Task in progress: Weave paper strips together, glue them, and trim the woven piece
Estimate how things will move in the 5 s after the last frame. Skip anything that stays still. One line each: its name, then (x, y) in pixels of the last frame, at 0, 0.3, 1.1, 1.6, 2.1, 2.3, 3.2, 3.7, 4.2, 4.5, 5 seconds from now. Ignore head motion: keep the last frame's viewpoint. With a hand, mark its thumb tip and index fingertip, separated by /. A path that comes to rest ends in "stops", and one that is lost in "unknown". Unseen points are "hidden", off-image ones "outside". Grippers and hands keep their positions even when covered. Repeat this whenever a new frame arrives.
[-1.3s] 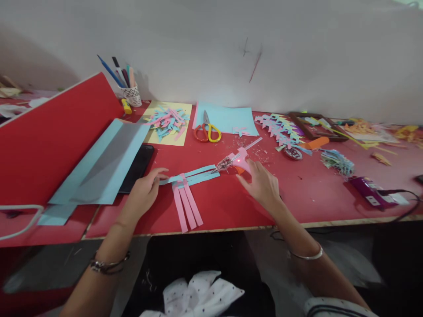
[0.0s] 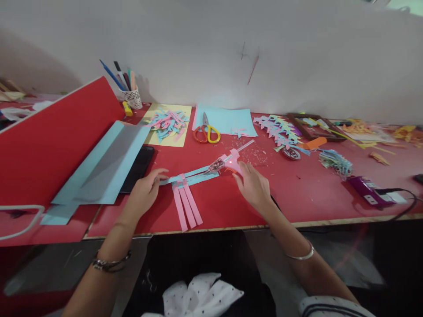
pink hot glue gun: (231, 160) (240, 159) (265, 159) stops
left hand: (160, 176)/(168, 173) (159, 176)/(168, 173) (163, 171)/(169, 163) (187, 175)/(186, 155) (183, 186)/(185, 175) (183, 186)/(185, 175) (181, 182)/(186, 179) (180, 182)/(184, 180) (179, 183)/(183, 181) (179, 182)/(182, 184) (176, 179)/(182, 178)
right hand: (236, 174)/(236, 164) (245, 173)/(244, 163) (262, 164)/(268, 161) (195, 164)/(193, 163) (218, 165)/(212, 165) (220, 167)/(213, 166) (211, 179)/(210, 172) (192, 189)/(192, 178) (189, 188)/(187, 177) (197, 180)/(198, 174) (218, 174)/(219, 173)

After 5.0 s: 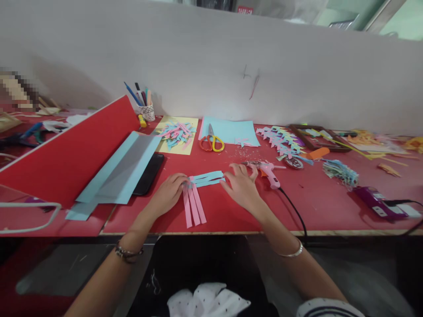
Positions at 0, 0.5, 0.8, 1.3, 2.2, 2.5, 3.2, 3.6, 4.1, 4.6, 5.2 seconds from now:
woven pink and blue paper strips: (190, 183) (188, 185) (190, 159) (186, 151) (208, 167) (206, 165) (181, 150) (167, 144) (170, 144) (175, 147) (180, 139)
scissors with red and yellow handles: (211, 138) (211, 138) (211, 138) (211, 138) (211, 138) (211, 138) (211, 138) (211, 138) (209, 135) (231, 105) (219, 165)
left hand: (182, 183)/(188, 183) (190, 183)/(191, 179) (195, 157)/(192, 160) (186, 147)/(180, 150) (211, 168)/(210, 167) (211, 166)/(208, 166) (189, 148)/(181, 155) (174, 142)/(168, 152) (175, 143)/(170, 147) (181, 145)/(176, 149) (189, 136)/(182, 140)
right hand: (221, 180)/(222, 179) (231, 172)/(228, 173) (219, 163)/(225, 173) (219, 162)/(227, 170) (214, 163)/(215, 176) (214, 163)/(216, 178) (211, 166)/(209, 179) (211, 157)/(210, 161) (208, 143)/(207, 143) (221, 117)/(227, 126) (219, 175)/(225, 175)

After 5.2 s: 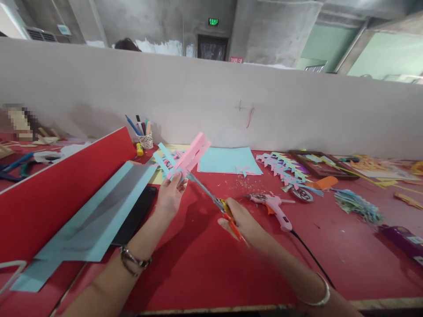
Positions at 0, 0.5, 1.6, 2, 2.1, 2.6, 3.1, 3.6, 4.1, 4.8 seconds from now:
woven pink and blue paper strips: (175, 173) (178, 178) (183, 180) (182, 180) (182, 180) (177, 176) (177, 173) (175, 172) (175, 175) (178, 176)
scissors with red and yellow handles: (219, 204) (221, 202) (219, 206) (219, 206) (219, 206) (226, 197) (224, 203) (220, 207) stops
left hand: (185, 171)/(178, 174) (185, 176)/(179, 178) (189, 178)/(184, 183) (189, 179)/(183, 183) (188, 179)/(183, 184) (186, 177)/(179, 181) (180, 178)/(179, 180) (177, 174)/(176, 174) (178, 176)/(177, 177) (181, 177)/(181, 178)
right hand: (219, 218)/(226, 217) (219, 215)/(226, 208) (215, 216)/(228, 219) (215, 217)/(233, 220) (214, 218)/(234, 220) (222, 208)/(238, 213) (219, 213)/(236, 214) (218, 224)/(226, 214) (218, 220)/(225, 211) (217, 219)/(231, 216)

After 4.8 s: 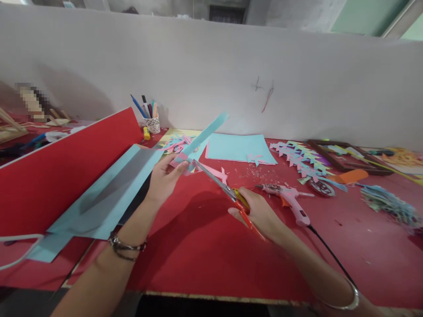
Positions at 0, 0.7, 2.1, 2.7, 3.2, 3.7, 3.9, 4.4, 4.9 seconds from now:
woven pink and blue paper strips: (184, 160) (186, 162) (176, 156) (182, 147) (166, 119) (199, 147) (199, 157) (181, 162) (215, 152)
scissors with red and yellow handles: (232, 195) (233, 192) (242, 188) (253, 179) (257, 175) (285, 125) (242, 122) (242, 121) (235, 130)
left hand: (188, 161)/(187, 162) (189, 161)/(190, 165) (182, 156)/(177, 159) (189, 149)/(183, 149) (172, 121)/(157, 99) (201, 157)/(200, 118) (206, 165)/(213, 129) (186, 161)/(184, 134) (198, 170)/(200, 150)
right hand: (225, 208)/(242, 207) (225, 205)/(241, 206) (233, 196)/(253, 202) (245, 190)/(256, 200) (244, 189)/(251, 196) (250, 154)/(268, 155) (219, 148)/(235, 145) (225, 148)/(235, 145) (224, 152)/(231, 149)

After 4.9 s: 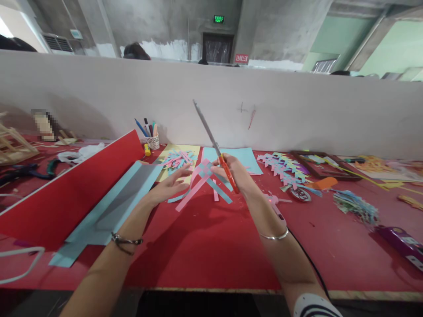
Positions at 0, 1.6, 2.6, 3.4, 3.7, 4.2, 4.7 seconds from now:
woven pink and blue paper strips: (205, 169) (231, 151) (235, 148) (224, 154) (204, 163) (177, 155) (175, 147)
scissors with red and yellow handles: (219, 152) (257, 133) (262, 135) (246, 141) (224, 151) (228, 175) (224, 197)
short pink paper offcut: (216, 194) (205, 180) hidden hidden hidden (196, 163) (196, 163)
short blue paper offcut: (176, 199) (196, 181) hidden hidden hidden hidden hidden
left hand: (192, 183)/(194, 166) (195, 183)/(197, 179) (191, 177)/(196, 173) (202, 181)/(202, 171) (201, 173)/(203, 171) (175, 162)/(173, 164) (169, 156)/(167, 157)
right hand: (211, 169)/(217, 167) (237, 153)/(248, 154) (241, 150)/(252, 153) (228, 154)/(239, 158) (207, 164)/(219, 165) (219, 184)/(230, 190) (215, 212)/(235, 207)

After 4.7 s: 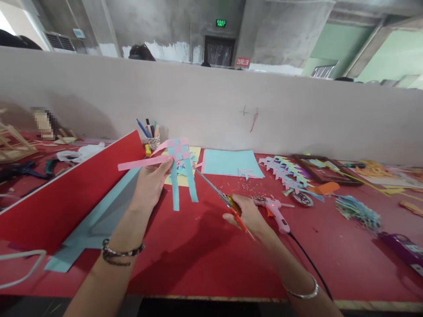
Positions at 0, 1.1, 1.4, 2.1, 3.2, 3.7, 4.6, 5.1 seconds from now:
woven pink and blue paper strips: (179, 150) (182, 154) (184, 155) (187, 158) (188, 157) (192, 158) (183, 158) (221, 195)
scissors with red and yellow handles: (227, 201) (226, 201) (226, 202) (227, 201) (225, 201) (224, 203) (222, 201) (244, 181)
left hand: (173, 158)/(170, 160) (175, 162)/(172, 164) (177, 163)/(175, 165) (180, 166)/(176, 166) (184, 163)/(181, 166) (190, 165)/(187, 168) (179, 163)/(176, 168) (204, 200)/(219, 196)
right hand: (218, 216)/(238, 211) (218, 217)/(237, 212) (218, 216)/(237, 212) (220, 215)/(240, 213) (219, 217)/(235, 213) (218, 219)/(233, 215) (219, 212)/(237, 214) (226, 199)/(235, 202)

